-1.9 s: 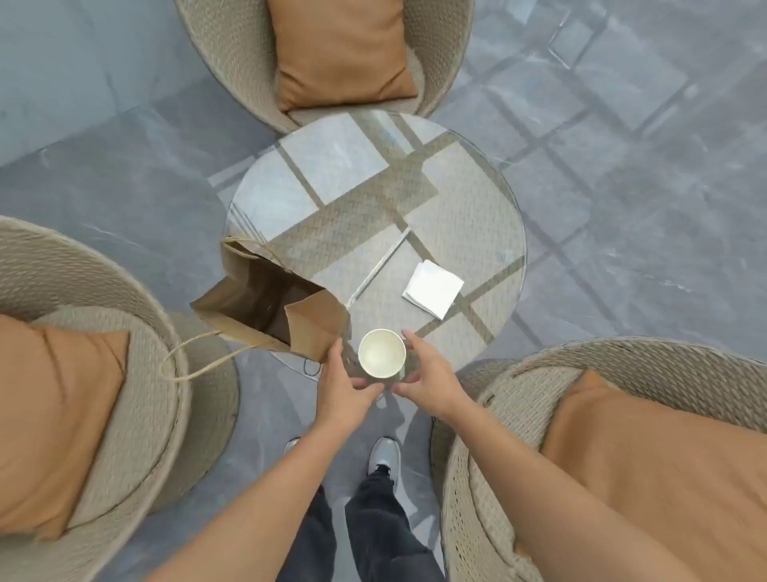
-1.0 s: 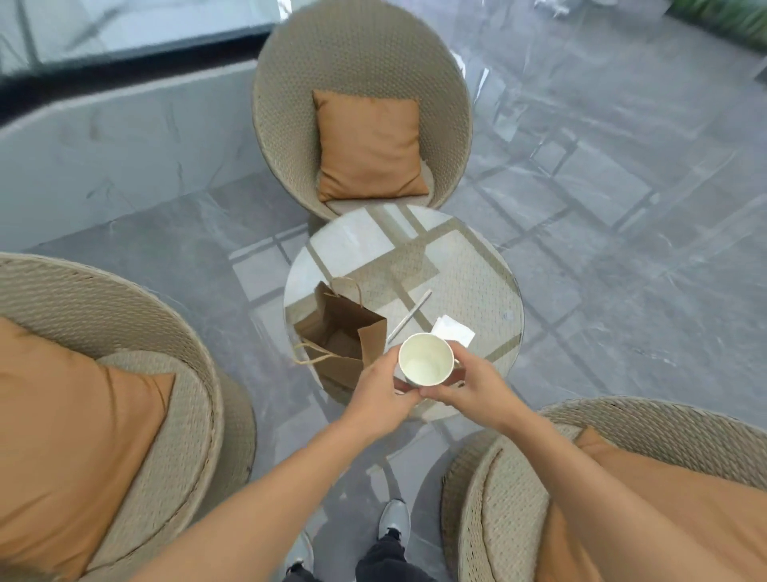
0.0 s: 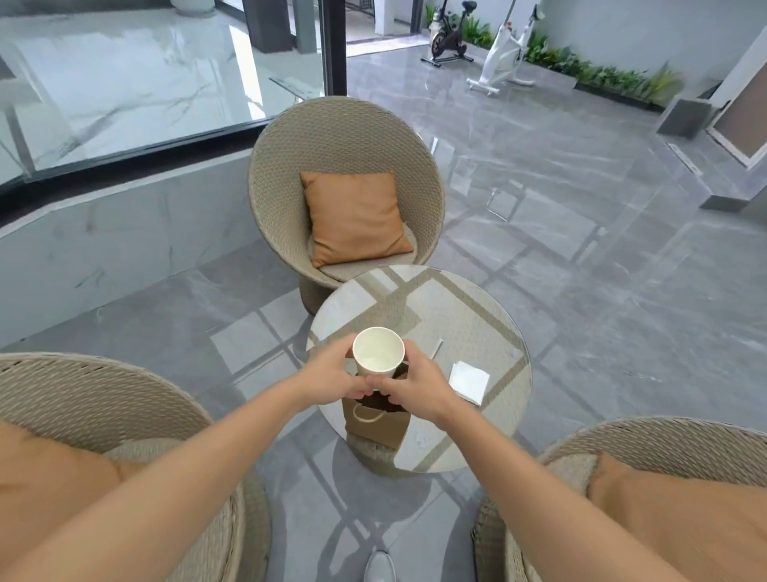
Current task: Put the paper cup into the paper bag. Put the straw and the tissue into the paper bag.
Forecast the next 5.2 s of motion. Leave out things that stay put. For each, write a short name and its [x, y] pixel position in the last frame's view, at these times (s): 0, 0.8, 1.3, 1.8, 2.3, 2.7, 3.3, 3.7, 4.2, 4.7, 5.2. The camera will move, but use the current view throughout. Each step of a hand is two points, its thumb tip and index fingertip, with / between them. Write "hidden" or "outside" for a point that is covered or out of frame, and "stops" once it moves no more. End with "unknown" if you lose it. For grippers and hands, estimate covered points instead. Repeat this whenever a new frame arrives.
white paper cup: [379, 353] [380, 370] [382, 378] [379, 392] [374, 400] [370, 406] [368, 410] [369, 409] [374, 409] stops
left hand: [379, 384]/[379, 342] [380, 397]/[379, 364] [379, 408]/[371, 388] [353, 413]/[344, 418] [338, 408]/[336, 413] [343, 404]/[340, 413] [339, 401]/[339, 412] [352, 403]/[346, 409] [361, 411]/[358, 396] [383, 349]/[376, 352] [439, 305]/[434, 307]
right hand: [367, 378]/[381, 342] [363, 389]/[386, 364] [368, 404]/[390, 366] [380, 413]/[392, 377] [382, 411]/[389, 378] [384, 400]/[385, 397] [380, 406]/[380, 411] [382, 403]/[383, 408] [374, 383]/[379, 384] [402, 361]/[406, 357] [485, 340]/[492, 340]

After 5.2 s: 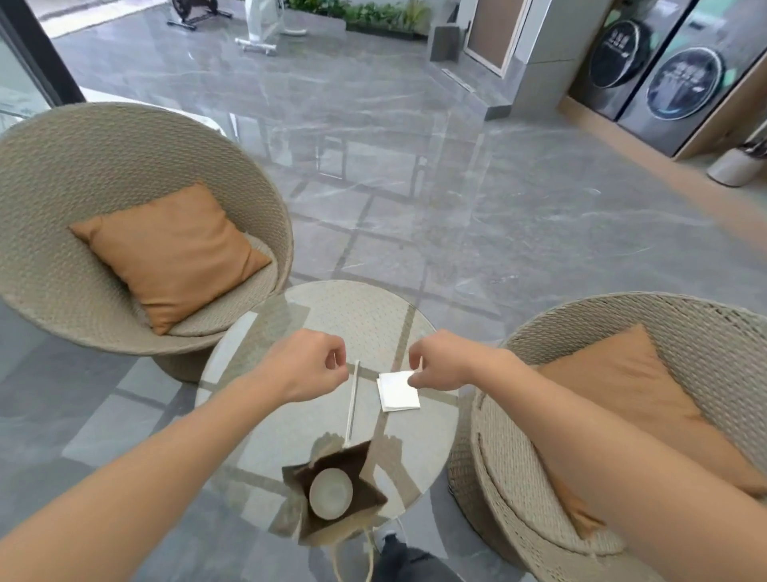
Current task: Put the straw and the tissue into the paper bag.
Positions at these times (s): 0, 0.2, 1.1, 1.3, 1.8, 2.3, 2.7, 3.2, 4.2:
wrapped straw: [352, 402] [352, 402] [352, 401] [352, 402] [352, 398] [352, 393] [335, 376] [269, 405] [294, 552]
folded white tissue: [398, 390] [398, 390] [393, 391] [393, 391] [393, 389] [391, 392] [393, 382] [372, 364] [330, 512]
left hand: [346, 364]/[341, 368] [362, 349]/[355, 347] [358, 396]/[349, 389] [345, 394]/[349, 394] [349, 397]/[355, 392] [347, 399]/[354, 393] [336, 374]/[333, 374] [277, 380]/[271, 385] [297, 517]/[296, 524]
right hand: [411, 376]/[414, 367] [416, 354]/[415, 340] [402, 397]/[399, 369] [406, 395]/[400, 373] [411, 388]/[400, 372] [406, 384]/[399, 379] [403, 374]/[400, 375] [388, 353]/[378, 352] [360, 479]/[347, 493]

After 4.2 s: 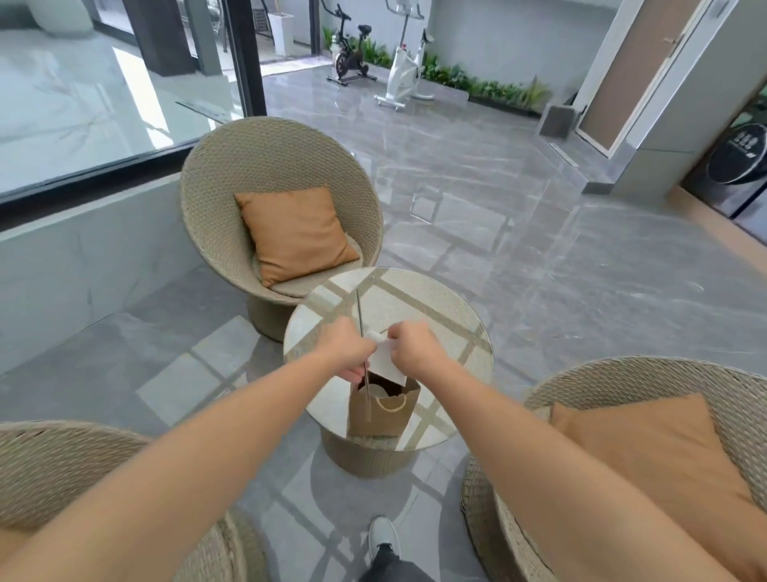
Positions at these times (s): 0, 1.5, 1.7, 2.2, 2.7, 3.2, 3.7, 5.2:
wrapped straw: [363, 354] [358, 329] [356, 329] [360, 348] [367, 353] hidden hidden [351, 338]
left hand: [366, 346]/[364, 353] [351, 347]/[354, 345] [351, 347]/[355, 343] [357, 353]/[363, 346] [358, 346]/[366, 348] [351, 350]/[357, 350] [352, 347]/[359, 347] [352, 346]/[356, 336]
right hand: [409, 348]/[397, 355] [387, 359]/[384, 364] [388, 361]/[386, 365] [391, 358]/[387, 358] [394, 356]/[390, 358] [395, 356]/[391, 362] [395, 352]/[391, 360] [406, 355]/[397, 359]

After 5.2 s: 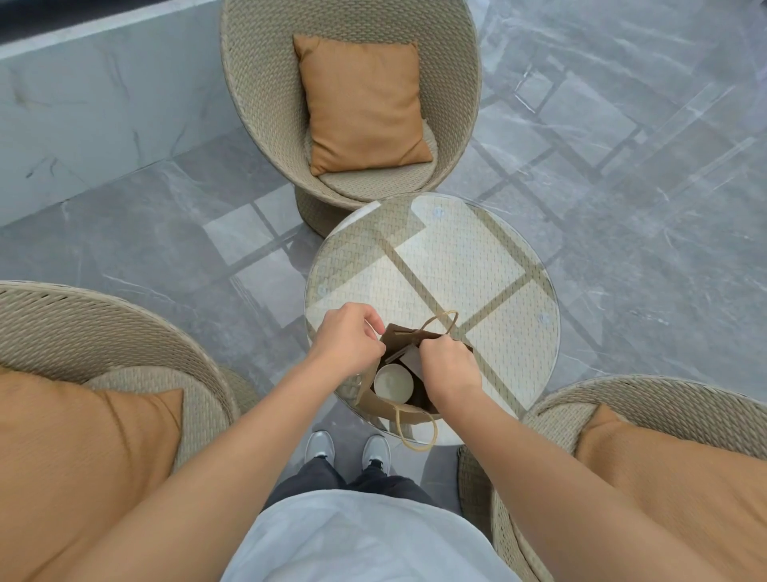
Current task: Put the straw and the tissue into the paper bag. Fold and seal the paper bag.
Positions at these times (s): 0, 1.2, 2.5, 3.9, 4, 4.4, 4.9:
brown paper bag: [407, 378] [407, 378] [407, 391] [399, 391] stops
wrapped straw: [376, 335] [371, 336] [409, 372] hidden hidden hidden hidden
folded white tissue: [412, 360] [411, 365] [426, 395] hidden hidden hidden hidden
left hand: [376, 347]/[384, 336] [370, 348]/[378, 340] [399, 441]/[394, 325] [365, 373]/[386, 369] [361, 372]/[391, 372] [388, 370]/[391, 368] [384, 375]/[386, 358]
right hand: [445, 365]/[433, 365] [428, 372]/[423, 371] [415, 437]/[444, 354] [433, 390]/[424, 385] [443, 398]/[424, 385] [432, 385]/[432, 383] [429, 389]/[429, 383]

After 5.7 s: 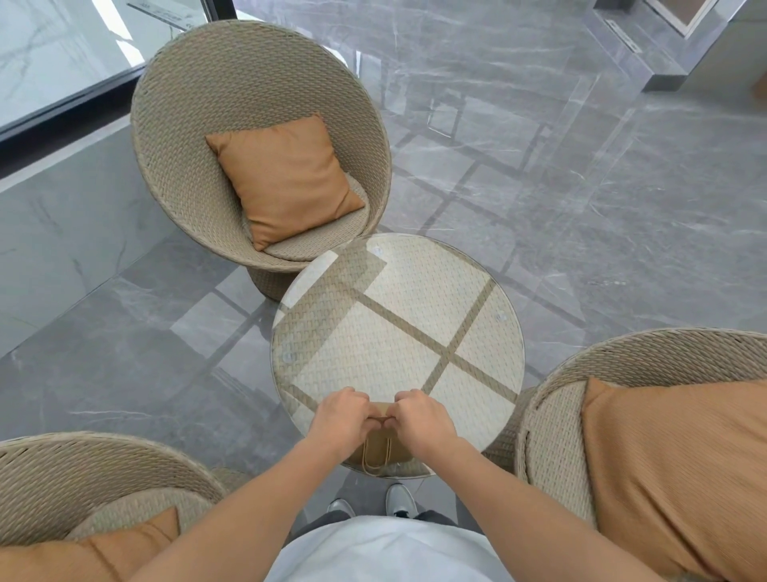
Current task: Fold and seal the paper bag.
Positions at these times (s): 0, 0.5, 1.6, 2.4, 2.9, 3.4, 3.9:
brown paper bag: [381, 432] [379, 425] [407, 314] stops
left hand: [379, 415]/[372, 411] [351, 406]/[356, 406] [375, 289]/[385, 292] [398, 300]/[389, 285] [389, 304]/[392, 292] [378, 291]/[380, 295] [373, 290]/[378, 294]
right hand: [386, 414]/[394, 416] [409, 408]/[410, 413] [449, 302]/[433, 302] [416, 304]/[422, 293] [437, 299]/[425, 292] stops

